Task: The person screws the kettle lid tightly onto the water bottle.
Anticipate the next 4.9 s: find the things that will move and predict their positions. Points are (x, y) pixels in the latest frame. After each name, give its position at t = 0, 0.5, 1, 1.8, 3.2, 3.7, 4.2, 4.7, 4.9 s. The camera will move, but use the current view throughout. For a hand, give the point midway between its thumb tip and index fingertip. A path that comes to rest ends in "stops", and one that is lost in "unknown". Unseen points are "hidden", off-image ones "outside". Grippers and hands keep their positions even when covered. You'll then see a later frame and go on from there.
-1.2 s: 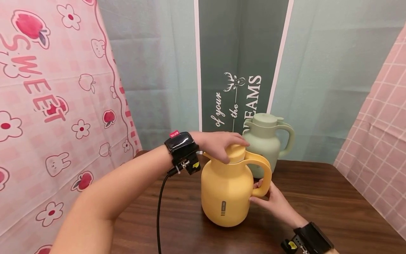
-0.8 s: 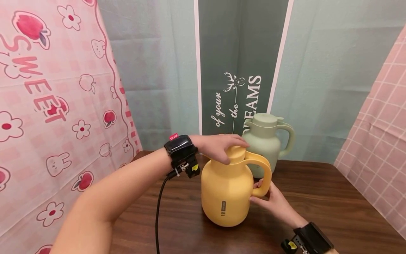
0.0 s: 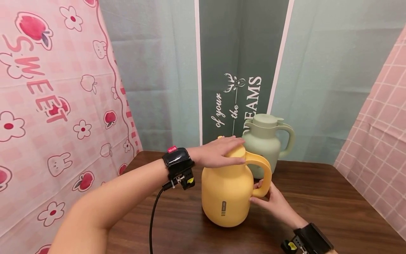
left hand: (250, 150) (240, 141) (240, 144) (234, 148) (226, 148) (221, 147) (220, 151) (223, 155) (223, 157)
right hand: (259, 194) (263, 183) (269, 175) stops

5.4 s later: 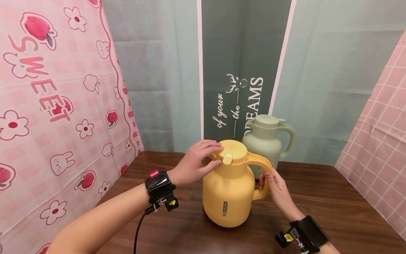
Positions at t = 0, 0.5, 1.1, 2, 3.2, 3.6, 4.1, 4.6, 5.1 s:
left hand: (227, 157) (230, 158) (237, 150) (239, 150) (239, 153) (240, 153) (238, 151) (214, 176) (212, 205)

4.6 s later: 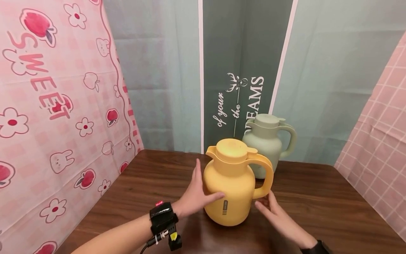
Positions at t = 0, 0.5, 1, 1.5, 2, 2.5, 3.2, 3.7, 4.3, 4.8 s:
yellow thermos jug: (229, 191) (229, 191) (229, 192) (225, 182) (222, 173) (221, 165) (218, 155) (216, 151) (214, 148) (214, 146)
yellow screw lid: (232, 147) (232, 147) (232, 148) (228, 142) (224, 134) (223, 129) (220, 122) (217, 120) (214, 118) (214, 116)
left hand: (214, 175) (213, 204) (217, 209) (213, 196) (211, 185) (210, 173) (208, 162) (206, 159) (205, 156) (206, 154)
right hand: (263, 197) (253, 216) (250, 214) (245, 203) (242, 191) (239, 182) (236, 168) (233, 164) (231, 161) (230, 159)

